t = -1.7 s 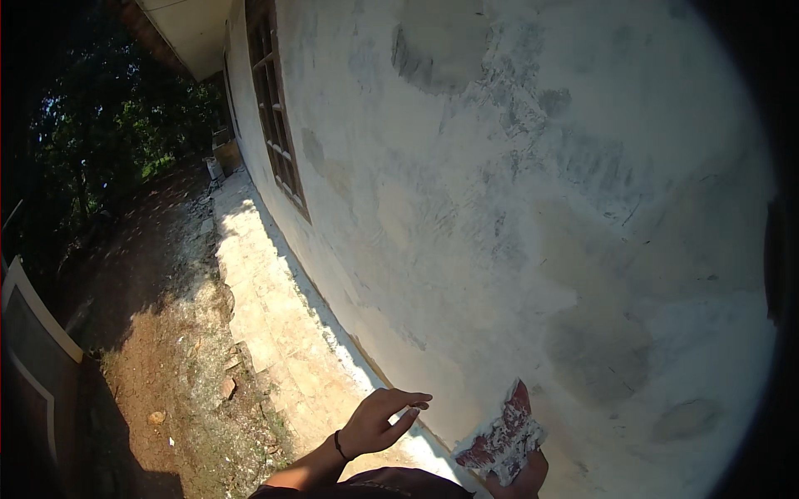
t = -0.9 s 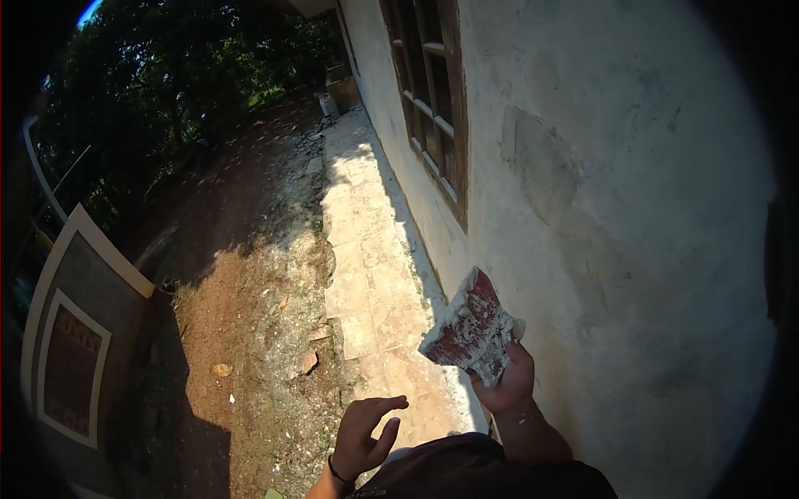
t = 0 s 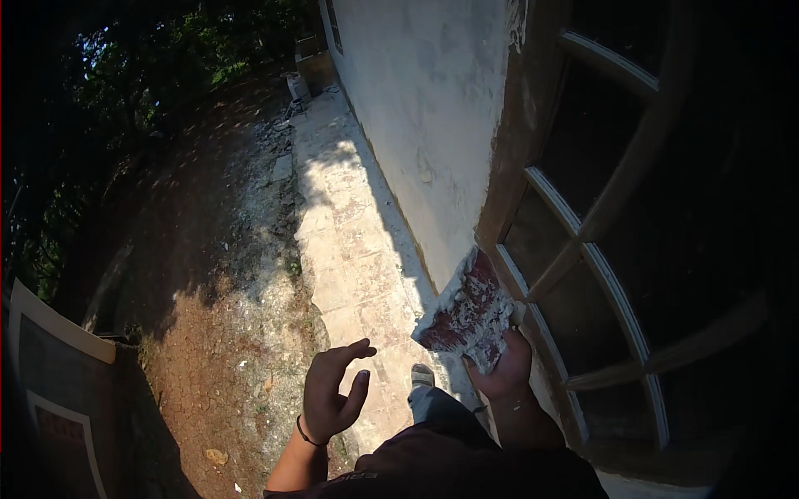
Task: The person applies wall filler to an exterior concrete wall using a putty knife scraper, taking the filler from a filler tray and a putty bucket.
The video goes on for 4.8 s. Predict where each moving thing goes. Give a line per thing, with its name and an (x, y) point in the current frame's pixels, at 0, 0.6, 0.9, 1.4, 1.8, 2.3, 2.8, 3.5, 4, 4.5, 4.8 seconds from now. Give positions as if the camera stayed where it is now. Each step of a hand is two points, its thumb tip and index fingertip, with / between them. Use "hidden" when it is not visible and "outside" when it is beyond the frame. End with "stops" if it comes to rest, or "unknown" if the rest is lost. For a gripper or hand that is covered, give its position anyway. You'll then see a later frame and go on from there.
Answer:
red putty scraper: (469, 313) (343, 108) (345, 86) (324, 65) (311, 64) (320, 54) (308, 46) (322, 41) (327, 36) (325, 26) (326, 18)
left hand: (367, 374)/(368, 344) (284, 189)/(284, 182) (283, 109)/(287, 101) (279, 89)/(281, 85) (268, 90)/(268, 89) (283, 66)/(285, 64) (274, 63)/(275, 62) (298, 46)/(300, 46) (312, 41)/(315, 40) (319, 28)/(321, 26) (318, 23)/(319, 21)
right hand: (507, 323)/(480, 292) (361, 103)/(350, 99) (355, 82)/(351, 80) (332, 62)/(327, 62) (317, 60)/(313, 61) (322, 53)/(324, 52) (310, 44)/(310, 44) (322, 41)/(324, 40) (326, 36)/(330, 35) (322, 26)/(326, 24) (322, 18)/(326, 16)

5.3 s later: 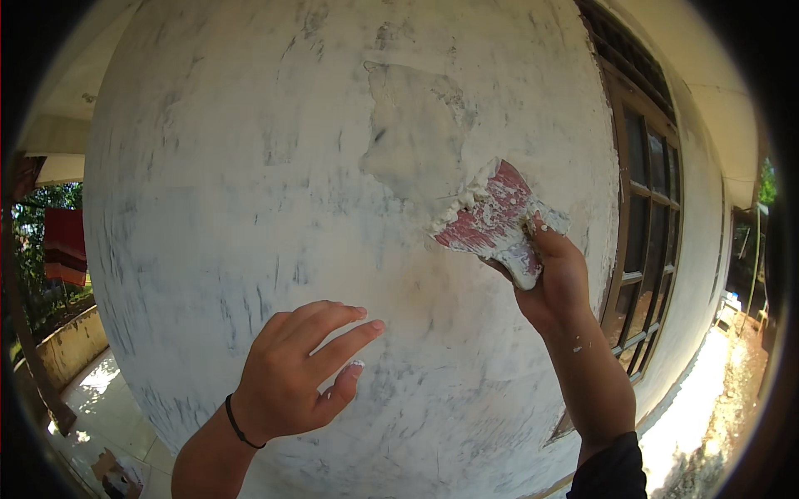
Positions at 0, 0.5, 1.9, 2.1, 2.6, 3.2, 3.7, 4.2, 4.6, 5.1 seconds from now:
red putty scraper: (493, 223) (383, 166) (296, 68) (294, 69) (288, 60) (282, 52) (285, 51) (288, 51) (292, 83) (311, 132)
left hand: (339, 364)/(369, 330) (219, 289)/(237, 245) (203, 167)/(215, 135) (208, 154)/(221, 125) (213, 130)/(228, 101) (227, 107)/(234, 90) (225, 88)/(229, 74) (216, 86)/(227, 70) (219, 95)/(232, 79) (232, 109)/(244, 96)
right hand: (533, 219)/(507, 206) (417, 151)/(401, 148) (315, 78)/(304, 61) (303, 83)/(299, 58) (280, 89)/(296, 48) (273, 62)/(302, 51) (269, 34)/(297, 25) (283, 76)/(301, 42) (277, 112)/(298, 68) (301, 170)/(304, 119)

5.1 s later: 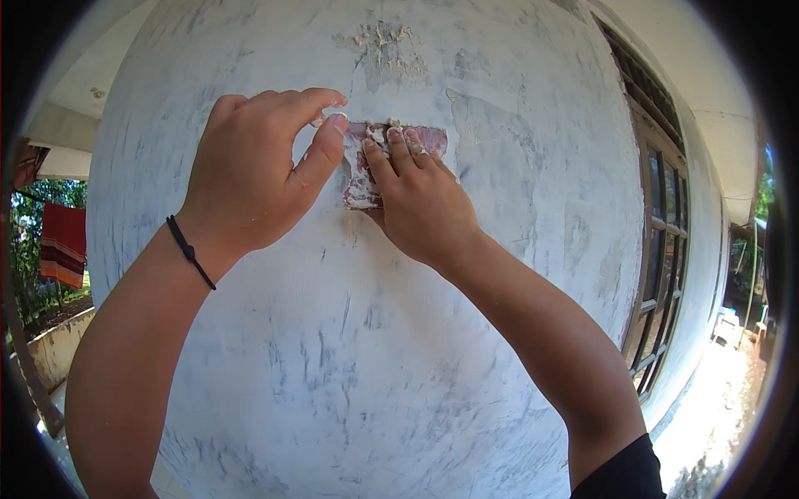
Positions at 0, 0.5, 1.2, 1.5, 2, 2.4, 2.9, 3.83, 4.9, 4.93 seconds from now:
red putty scraper: (385, 158) (379, 132) (370, 52) (379, 135) (450, 435) (495, 488) (482, 476) (473, 286) (483, 222) (480, 210)
left hand: (328, 117)/(333, 104) (335, 117)/(341, 105) (322, 123)/(318, 114) (341, 141)/(336, 133) (427, 382)/(426, 355) (466, 487)/(466, 479) (446, 484)/(445, 477) (339, 425)/(345, 402) (438, 401)/(445, 375) (437, 390)/(443, 362)
right hand: (370, 199)/(378, 143) (372, 157)/(378, 112) (362, 80)/(379, 60) (380, 160)/(390, 130) (454, 458)/(443, 439) (513, 491)/(504, 487) (500, 481)/(493, 475) (489, 294)/(487, 276) (507, 234)/(499, 217) (503, 226)/(495, 208)

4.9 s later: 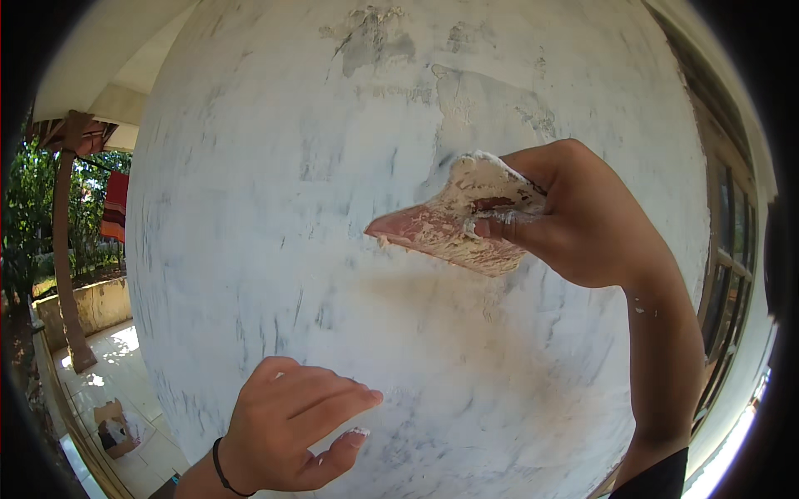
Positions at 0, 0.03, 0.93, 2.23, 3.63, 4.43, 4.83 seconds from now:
red putty scraper: (459, 218) (458, 202) (374, 21) (367, 37) (389, 46) (333, 178) (403, 52)
left hand: (348, 424)/(368, 399) (346, 411)/(366, 383) (270, 179)/(294, 135) (219, 218)/(238, 169) (232, 232)/(260, 186) (194, 212)/(220, 171) (199, 216)/(219, 186)
right hand: (491, 236)/(486, 214) (486, 225)/(482, 202) (395, 31)/(382, 13) (386, 61)/(375, 34) (423, 52)/(403, 47) (362, 209)/(361, 181) (417, 31)/(440, 42)

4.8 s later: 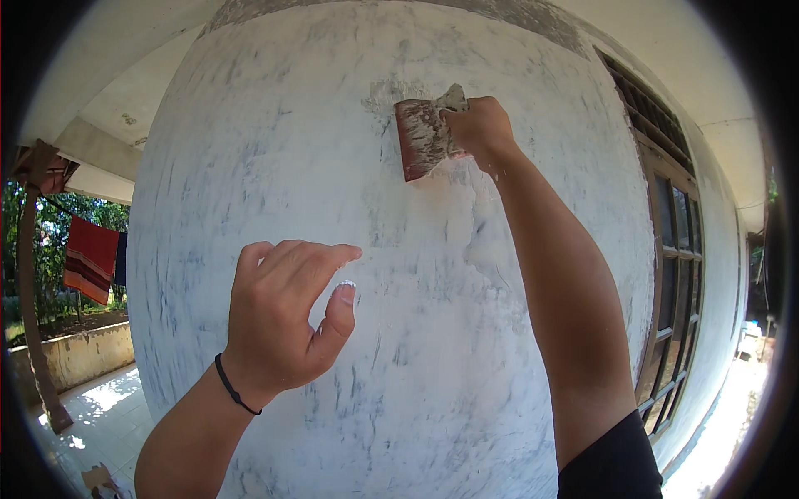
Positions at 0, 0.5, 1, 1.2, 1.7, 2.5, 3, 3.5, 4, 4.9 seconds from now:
red putty scraper: (427, 133) (464, 134) (498, 136) (491, 113) (369, 137) (481, 143) (384, 89) (496, 99) (472, 104) (421, 116)
left hand: (338, 289)/(348, 262) (252, 304)/(265, 274) (302, 261)/(320, 231) (244, 206)/(262, 196) (274, 381)/(267, 397) (190, 304)/(190, 280) (320, 200)/(322, 169) (305, 194)/(307, 172) (257, 213)/(259, 189) (282, 244)/(279, 224)
right hand: (442, 117)/(455, 126) (406, 123)/(403, 124) (518, 122)/(526, 125) (488, 95)/(489, 91) (379, 108)/(382, 111) (475, 93)/(479, 94) (402, 73)/(405, 80) (492, 75)/(498, 76) (307, 88)/(307, 87) (368, 110)/(365, 112)

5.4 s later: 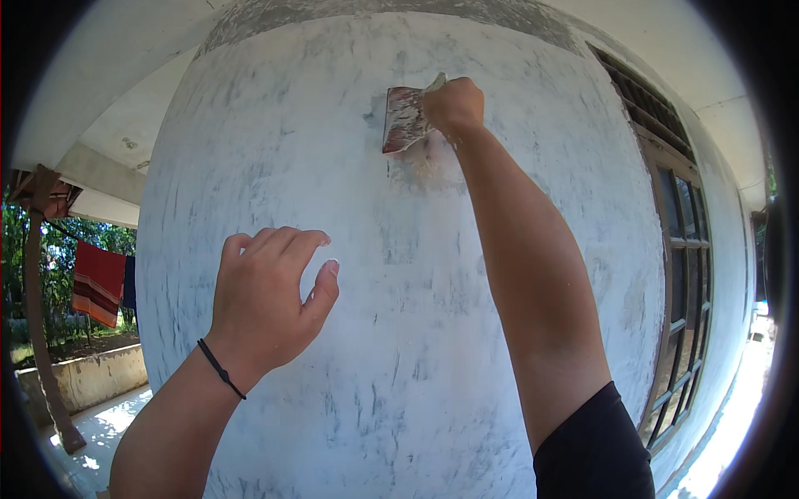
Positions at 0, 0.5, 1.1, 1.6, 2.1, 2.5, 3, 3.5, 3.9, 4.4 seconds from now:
red putty scraper: (409, 116) (527, 115) (375, 142) (484, 125) (458, 68) (433, 218) (400, 171) (529, 131) (451, 128) (301, 146)
left hand: (326, 269)/(319, 246) (341, 269)/(336, 252) (254, 299)/(252, 275) (304, 297)/(300, 277) (343, 302)/(337, 281) (337, 322)/(333, 297) (357, 332)/(355, 307) (372, 356)/(367, 330) (320, 366)/(319, 339) (385, 411)/(369, 379)
right hand: (429, 100)/(437, 103) (536, 94)/(542, 99) (317, 119)/(314, 121) (504, 111)/(512, 119) (477, 80)/(469, 77) (432, 257)/(426, 243) (419, 161)/(424, 165) (547, 114)/(552, 120) (452, 102)/(451, 102) (302, 136)/(305, 133)

